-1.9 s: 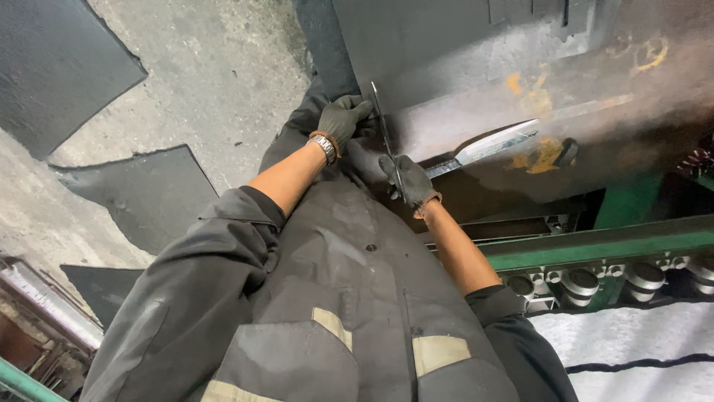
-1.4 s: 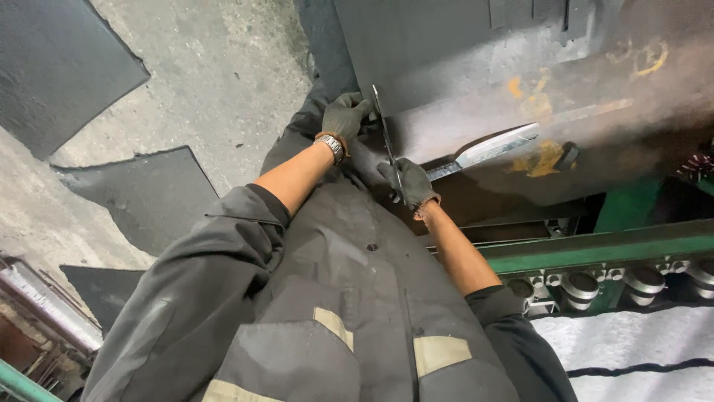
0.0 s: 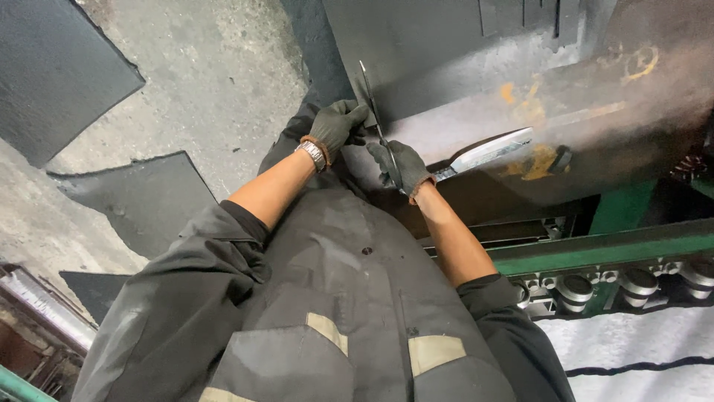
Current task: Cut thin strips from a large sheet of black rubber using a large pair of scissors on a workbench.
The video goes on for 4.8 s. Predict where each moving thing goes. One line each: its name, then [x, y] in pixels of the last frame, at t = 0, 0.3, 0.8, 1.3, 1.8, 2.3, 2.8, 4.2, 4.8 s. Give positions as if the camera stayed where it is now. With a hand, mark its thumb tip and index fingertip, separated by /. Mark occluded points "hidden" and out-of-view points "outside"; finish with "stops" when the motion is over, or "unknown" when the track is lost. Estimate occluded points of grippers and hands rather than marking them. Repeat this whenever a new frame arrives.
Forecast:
large black-handled scissors: [379, 127] [378, 124] [376, 133] [378, 129] [378, 106] [376, 114] [376, 124] [383, 118] [378, 92]
large black rubber sheet: [452, 50] [451, 50] [446, 51] [450, 44] [459, 49] [455, 55] [455, 48] [473, 33] [478, 30]
thin black rubber strip: hidden hidden [363, 116] [365, 114] [372, 111] [367, 113] [367, 122] [376, 137] [370, 113]
left hand: [365, 107]/[367, 114] [366, 108]/[367, 113] [353, 82]/[351, 86] [353, 79]/[356, 84] [363, 85]/[367, 95] [350, 56]/[347, 55] [352, 62]/[355, 67] [362, 62]/[361, 73] [361, 58]/[359, 67]
right hand: [370, 145]/[375, 157] [373, 141]/[373, 150] [368, 152]/[377, 158] [368, 148]/[379, 153] [384, 118]/[377, 128] [380, 135]/[374, 142] [383, 143]/[379, 147] [385, 141]/[388, 138] [381, 112]/[385, 113]

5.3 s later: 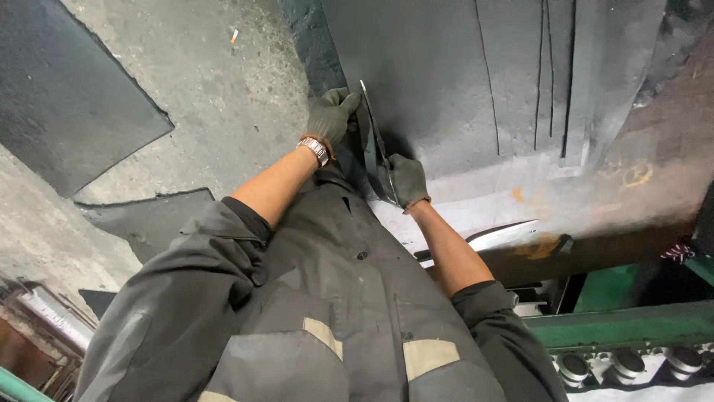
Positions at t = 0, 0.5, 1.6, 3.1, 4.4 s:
large black-handled scissors: [379, 143] [381, 136] [379, 135] [376, 114] [381, 105]
large black rubber sheet: [469, 98] [470, 104] [471, 106] [468, 106] [480, 116]
thin black rubber strip: [370, 159] [367, 154] [368, 150] [363, 146] [375, 144]
left hand: [356, 95]/[358, 97] [362, 103]/[365, 108] [351, 73]/[349, 74] [342, 52]/[344, 57] [355, 43]/[356, 47]
right hand: [379, 166]/[388, 169] [376, 154]/[386, 158] [382, 151]/[381, 153] [381, 135]/[382, 138] [391, 129]/[391, 129]

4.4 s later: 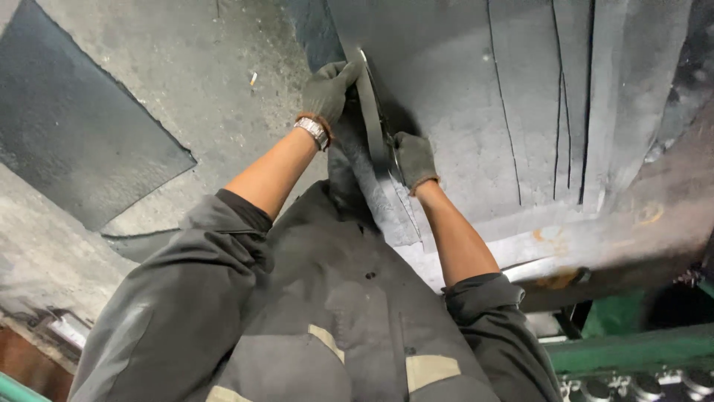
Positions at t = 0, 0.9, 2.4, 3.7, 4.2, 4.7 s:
large black-handled scissors: [383, 119] [389, 133] [380, 118] [388, 117] [385, 121] [386, 85]
thin black rubber strip: [378, 156] [384, 174] [375, 157] [383, 163] [380, 168] [382, 157]
left hand: [355, 62]/[356, 66] [369, 96]/[367, 98] [357, 58]/[353, 58] [374, 89]/[366, 93] [366, 60]/[363, 65] [373, 67]/[369, 76]
right hand: [393, 142]/[393, 142] [392, 156]/[392, 158] [383, 140]/[387, 145] [391, 142]/[394, 146] [390, 145]/[393, 146] [392, 112]/[388, 121]

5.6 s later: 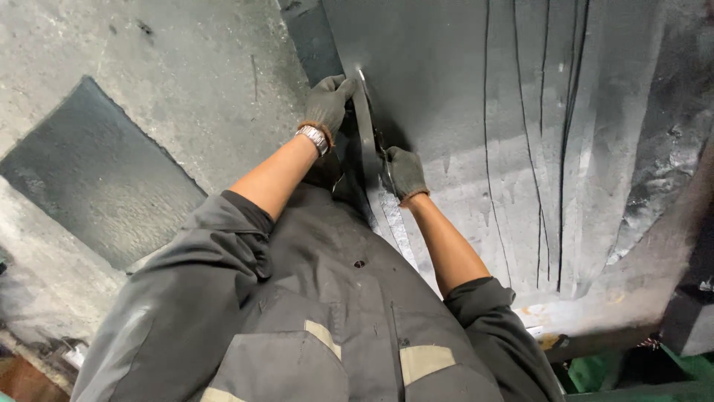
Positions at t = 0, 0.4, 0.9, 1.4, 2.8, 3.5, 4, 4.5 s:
large black-handled scissors: [378, 136] [376, 106] [376, 115] [371, 113] [363, 82] [363, 108] [361, 158] [361, 158]
large black rubber sheet: [477, 156] [480, 155] [481, 151] [482, 144] [489, 140] [507, 161] stops
thin black rubber strip: [371, 184] [375, 176] [369, 167] [366, 161] [356, 157] [307, 246] outside [437, 229]
left hand: [351, 79]/[354, 81] [356, 86]/[357, 88] [345, 53]/[345, 57] [344, 52]/[345, 57] [333, 23]/[335, 30] [334, 82]/[338, 93] [378, 105]/[387, 93] outside
right hand: [383, 158]/[385, 160] [381, 130]/[381, 140] [378, 134]/[380, 135] [376, 137]/[381, 140] [363, 101]/[373, 108] [373, 118]/[394, 111] unknown

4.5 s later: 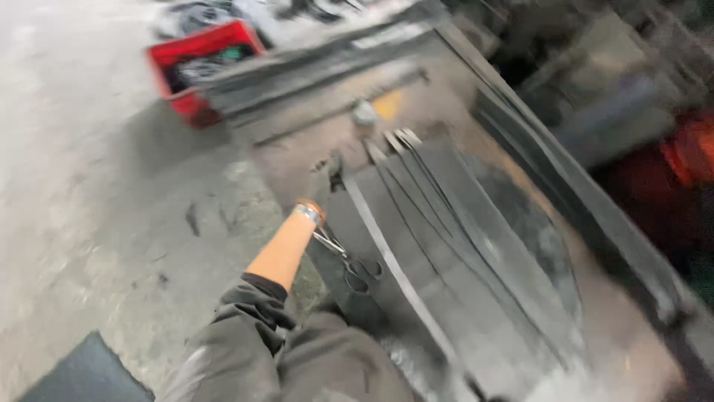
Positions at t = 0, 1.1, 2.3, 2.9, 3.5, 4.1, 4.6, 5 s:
large black-handled scissors: [346, 258] [406, 253] [397, 383] outside [450, 350] [465, 339] [464, 315] [463, 334]
large black rubber sheet: [452, 274] [452, 274] [452, 274] [452, 274] [375, 239] [406, 269] [436, 222] [422, 251]
thin black rubber strip: [402, 279] [429, 222] stops
left hand: [330, 159]/[333, 159] [396, 254]/[404, 238] [394, 377]/[390, 359] [413, 325]/[410, 332] [402, 305]/[401, 306] [408, 321]/[404, 317] [429, 221]/[428, 237] [407, 294]/[405, 302]

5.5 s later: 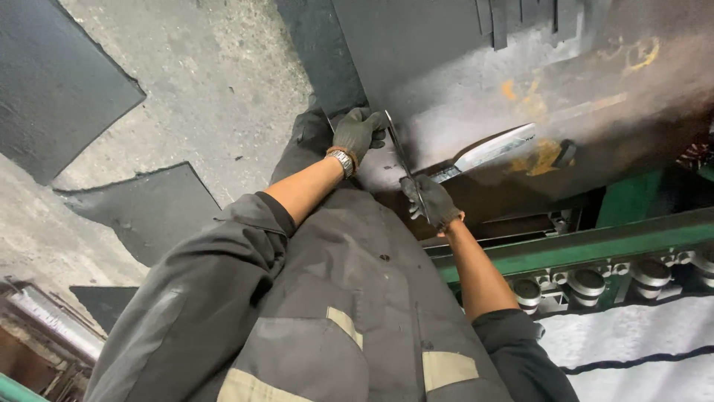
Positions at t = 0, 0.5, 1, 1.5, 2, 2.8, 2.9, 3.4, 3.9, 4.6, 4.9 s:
large black-handled scissors: [407, 170] [400, 153] [399, 148] [400, 152] [397, 145] [391, 134] [391, 134] [390, 135] [389, 109] [385, 124] [381, 99]
large black rubber sheet: [452, 54] [455, 55] [456, 52] [456, 48] [458, 49] [453, 53] [453, 53] [460, 53] [472, 48] stops
left hand: [380, 111]/[380, 117] [379, 110]/[380, 112] [378, 109]/[379, 112] [378, 108]/[380, 112] [378, 103]/[381, 110] [369, 88]/[365, 95] [367, 85]/[362, 90] [369, 85]/[372, 92] [378, 91]/[377, 100] [360, 68]/[361, 75] [363, 66]/[366, 76]
right hand: [408, 185]/[406, 187] [394, 166]/[401, 181] [393, 162]/[401, 177] [392, 170]/[401, 176] [389, 164]/[400, 172] [382, 153]/[391, 166] [382, 153]/[391, 167] [384, 149]/[392, 160] [396, 124]/[387, 136] [383, 145]/[388, 149] [388, 127]/[381, 129]

